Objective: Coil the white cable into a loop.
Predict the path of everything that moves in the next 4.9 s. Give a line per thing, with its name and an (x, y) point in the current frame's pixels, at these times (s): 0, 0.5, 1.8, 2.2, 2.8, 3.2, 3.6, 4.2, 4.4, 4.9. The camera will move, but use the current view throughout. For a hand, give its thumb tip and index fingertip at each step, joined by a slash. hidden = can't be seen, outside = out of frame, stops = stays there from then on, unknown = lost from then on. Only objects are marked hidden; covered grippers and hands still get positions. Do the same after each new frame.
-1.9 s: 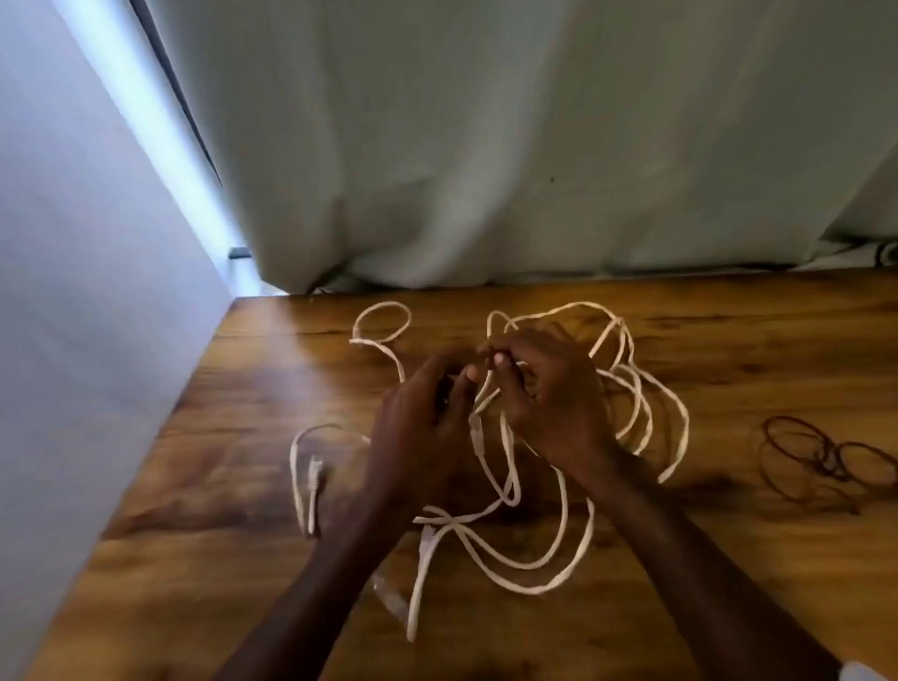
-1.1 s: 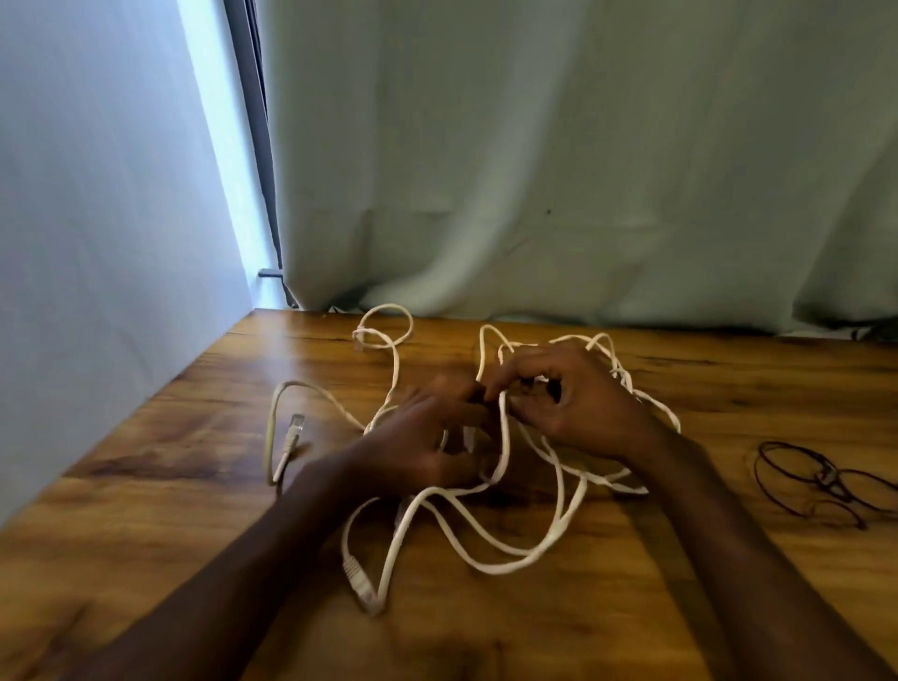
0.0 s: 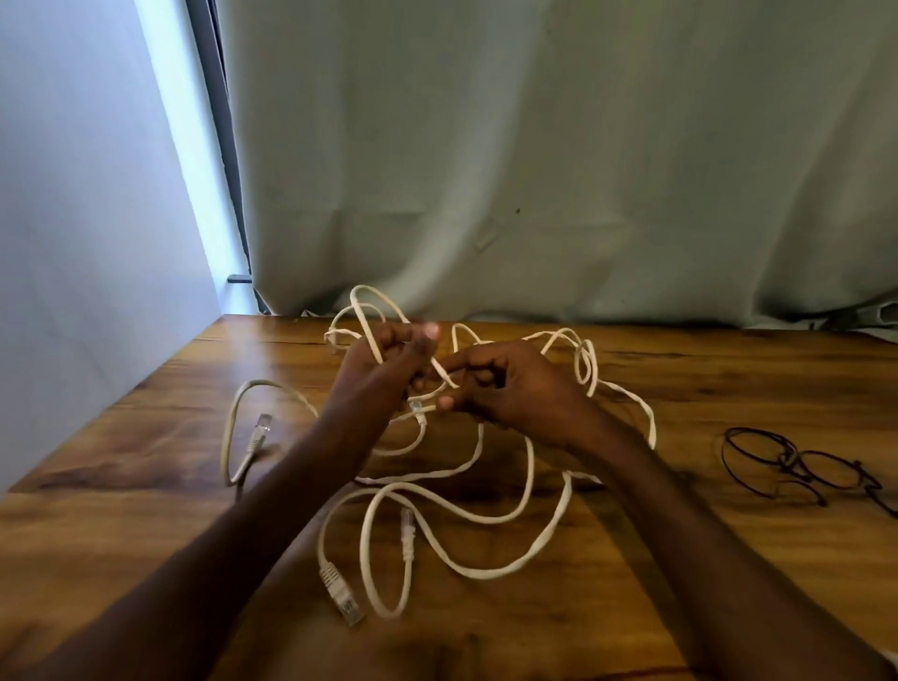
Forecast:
white ethernet cable: (442, 372) (414, 387) (436, 395) (427, 398) (403, 407) (418, 364) (438, 360) (378, 340) (375, 325) (369, 341)
left hand: (431, 334)/(434, 341) (332, 328)/(341, 300) (355, 288)/(398, 286) (349, 298)/(389, 294) (395, 328)/(416, 367) (409, 370)/(435, 407) (430, 346)/(456, 392) (333, 303)/(339, 306) (314, 286)/(343, 301) (308, 297)/(341, 276)
right hand: (443, 398)/(431, 370) (563, 353)/(537, 330) (429, 369)/(427, 346) (416, 361)/(412, 414) (436, 393)/(420, 408) (466, 320)/(452, 342) (517, 286)/(499, 301) (414, 409)/(414, 406) (390, 434)/(392, 435) (389, 453)/(397, 460)

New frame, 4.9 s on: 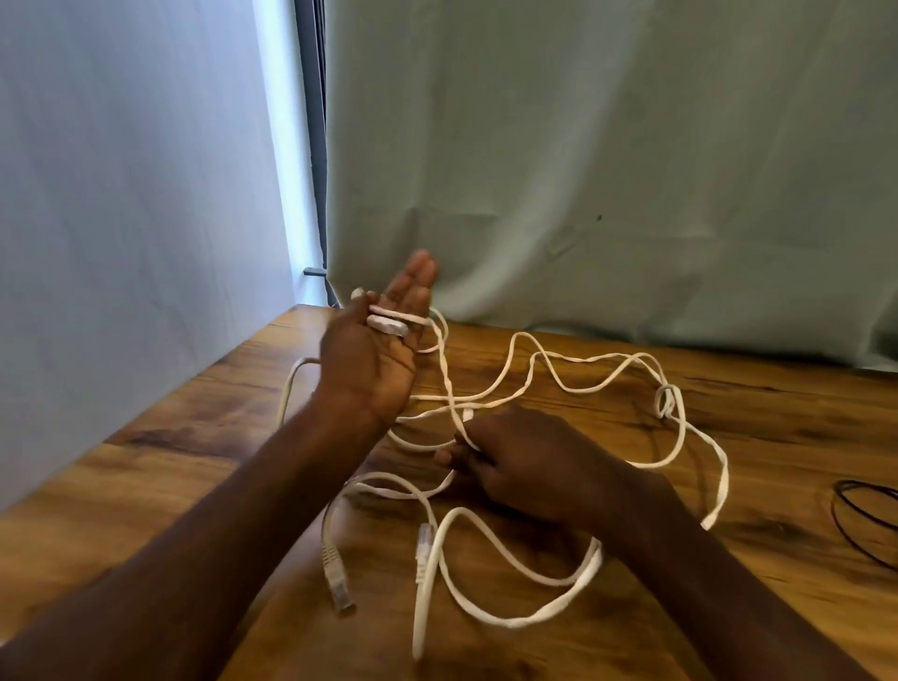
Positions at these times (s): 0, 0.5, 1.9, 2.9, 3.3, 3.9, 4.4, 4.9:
white ethernet cable: (435, 337) (479, 406) (522, 360) (451, 396) (426, 364) (463, 357) (453, 359) (493, 356)
left hand: (380, 288)/(414, 269) (494, 337)/(489, 367) (488, 316)/(509, 340) (467, 303)/(466, 330) (418, 286)/(403, 296) (455, 311)/(452, 349) (457, 319)/(448, 365) (470, 307)/(498, 336)
right hand: (445, 453)/(452, 462) (428, 456)/(447, 479) (538, 318)/(507, 328) (442, 410)/(431, 417) (455, 380)/(431, 380) (531, 326)/(515, 334) (521, 333)/(514, 338) (537, 310)/(500, 337)

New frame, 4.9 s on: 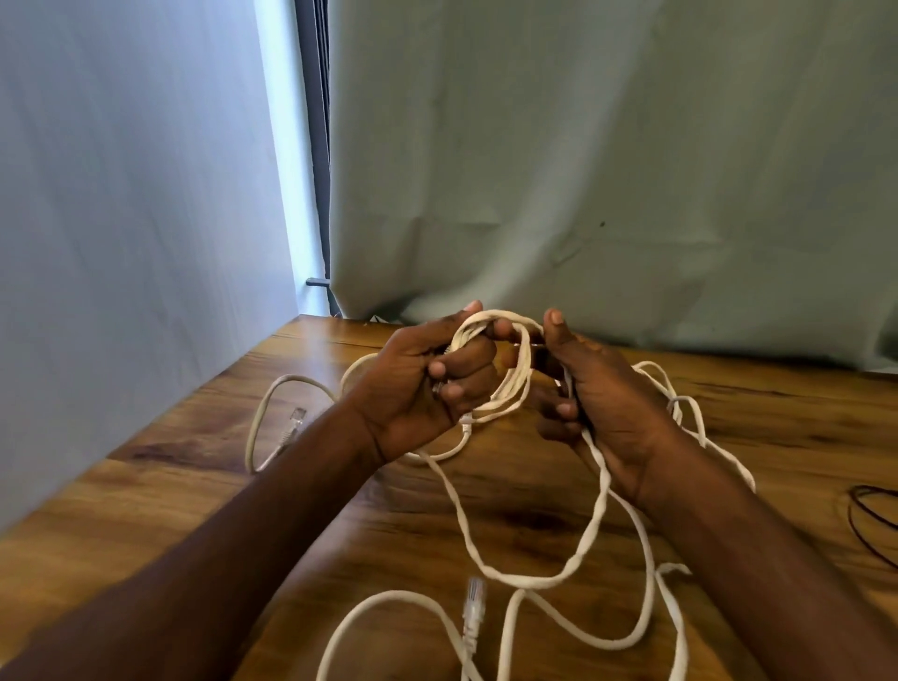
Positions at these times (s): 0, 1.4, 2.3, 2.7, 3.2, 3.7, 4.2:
white ethernet cable: (502, 362) (380, 302) (492, 379) (450, 320) (431, 314) (419, 319) (411, 335)
left hand: (478, 313)/(508, 342) (330, 258)/(381, 257) (483, 318)/(493, 381) (418, 283)/(427, 302) (398, 262)/(450, 295) (389, 262)/(407, 310) (383, 278)/(393, 320)
right hand: (546, 315)/(509, 343) (443, 422)/(431, 354) (555, 323)/(552, 318) (472, 366)/(468, 392) (412, 417)/(396, 451) (482, 378)/(469, 353) (504, 369)/(500, 352)

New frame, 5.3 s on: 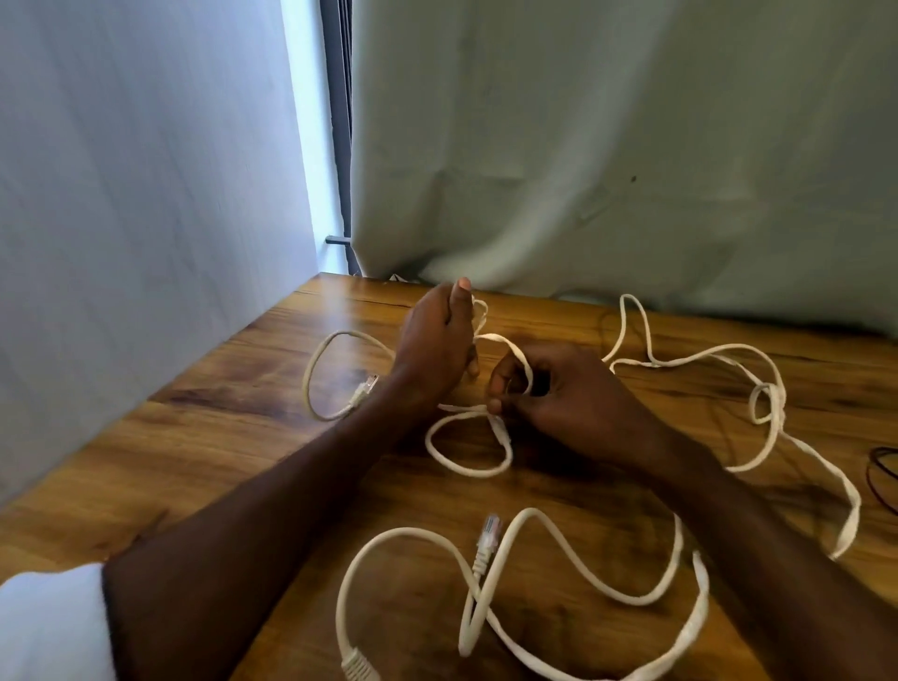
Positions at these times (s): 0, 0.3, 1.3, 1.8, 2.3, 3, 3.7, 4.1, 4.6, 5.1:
white ethernet cable: (484, 334) (505, 354) (523, 318) (529, 334) (521, 292) (510, 343) (539, 340) (526, 323) (528, 325) (513, 334)
left hand: (462, 279)/(468, 317) (501, 307)/(496, 344) (495, 275)/(496, 308) (524, 285)/(525, 341) (490, 257)/(527, 275) (516, 322)/(522, 346) (533, 291)/(562, 335) (511, 276)/(528, 335) (518, 264)/(522, 313) (504, 282)/(496, 327)
right hand: (490, 403)/(492, 396) (546, 356)/(521, 345) (546, 319)/(537, 300) (579, 292)/(569, 278) (530, 340)/(532, 365) (515, 328)/(517, 300) (575, 267)/(551, 308) (574, 274)/(553, 269) (580, 262)/(534, 268) (520, 307)/(512, 284)

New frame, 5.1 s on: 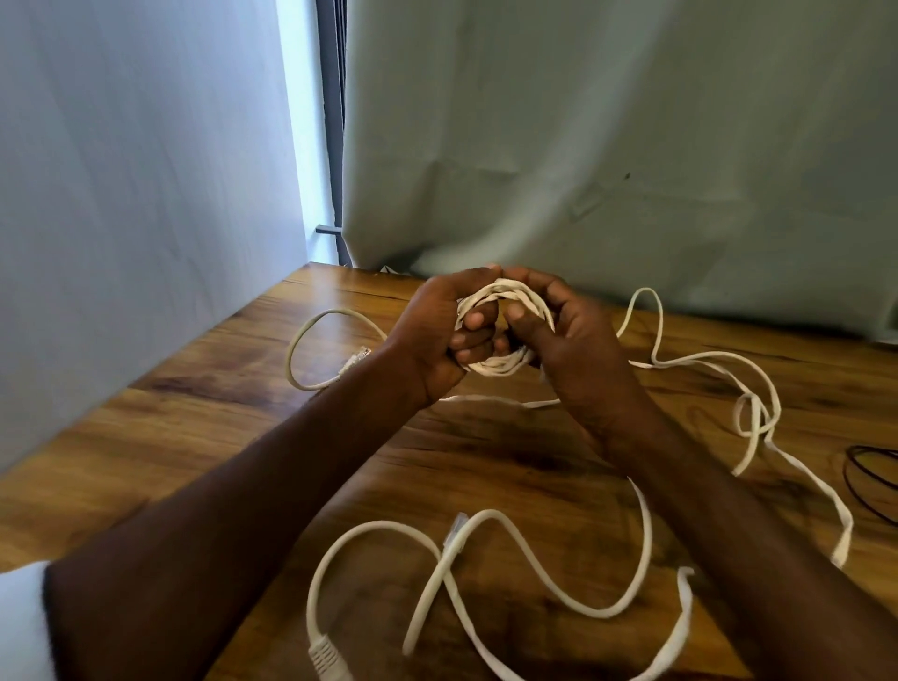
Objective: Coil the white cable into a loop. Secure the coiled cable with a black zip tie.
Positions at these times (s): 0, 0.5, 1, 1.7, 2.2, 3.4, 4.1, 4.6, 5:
white ethernet cable: (502, 327) (516, 333) (520, 353) (539, 345) (580, 333) (783, 405) (688, 350) (592, 289) (564, 276)
white ethernet cable: (659, 567) (659, 567) (659, 567) (659, 567) (603, 559) (539, 401) stops
black zip tie: (869, 496) (869, 496) (869, 496) (869, 496) (869, 496) (869, 496) (867, 412) (643, 294) (663, 270)
left hand: (495, 275)/(486, 319) (514, 279)/(561, 295) (519, 293)/(562, 322) (527, 299)/(510, 305) (571, 274)/(551, 287) (773, 349)/(743, 356) (678, 300)/(653, 307) (577, 251)/(566, 248) (544, 233)/(537, 242)
right hand: (510, 301)/(503, 277) (544, 293)/(524, 288) (543, 305)/(534, 311) (585, 306)/(579, 289) (595, 516)/(605, 442) outside outside (643, 286)/(654, 276) (649, 298)/(653, 279)

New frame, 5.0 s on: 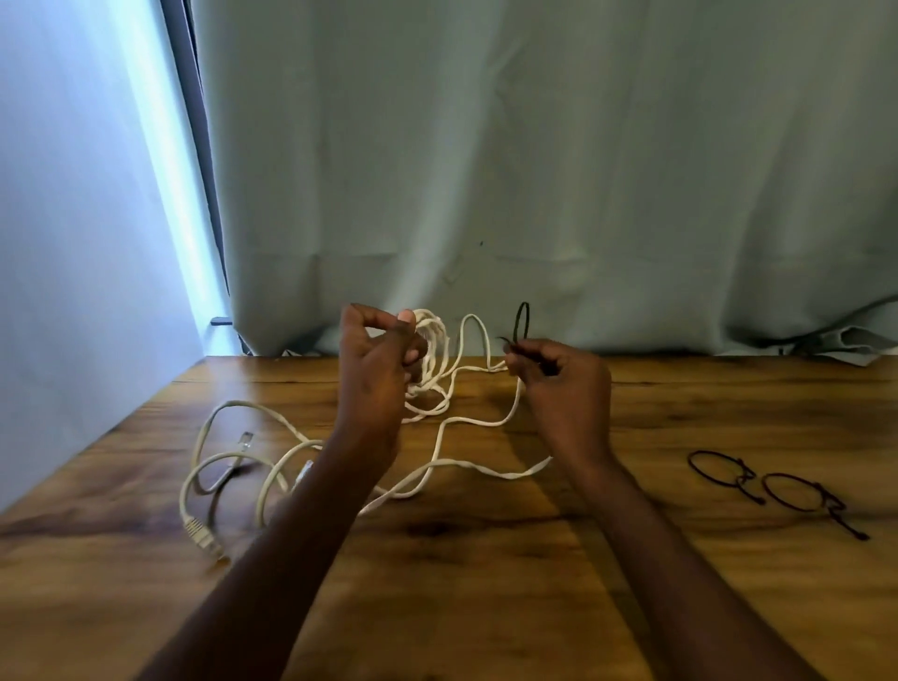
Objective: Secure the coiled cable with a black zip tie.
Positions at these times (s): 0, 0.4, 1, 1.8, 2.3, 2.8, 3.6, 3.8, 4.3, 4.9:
white ethernet cable: (428, 351) (405, 360) (403, 352) (475, 378) (483, 386) (477, 380) (486, 383) (483, 378) (484, 374) (405, 383)
black zip tie: (521, 330) (476, 354) (467, 404) (470, 450) (472, 445) (464, 427) (463, 429) (462, 433) (463, 431) (415, 391)
left hand: (404, 316)/(398, 325) (384, 327)/(375, 334) (380, 318)/(369, 327) (468, 367)/(455, 372) (472, 388)/(461, 389) (460, 381)/(454, 377) (469, 383)/(474, 384) (471, 382)/(482, 396) (463, 374)/(476, 373) (389, 343)/(393, 352)
right hand: (511, 356)/(512, 340) (470, 374)/(471, 374) (432, 399)/(419, 401) (468, 384)/(472, 402) (467, 411)/(466, 399) (463, 400)/(453, 385) (464, 410)/(462, 403) (469, 405)/(462, 390) (468, 402)/(464, 385) (427, 390)/(426, 374)

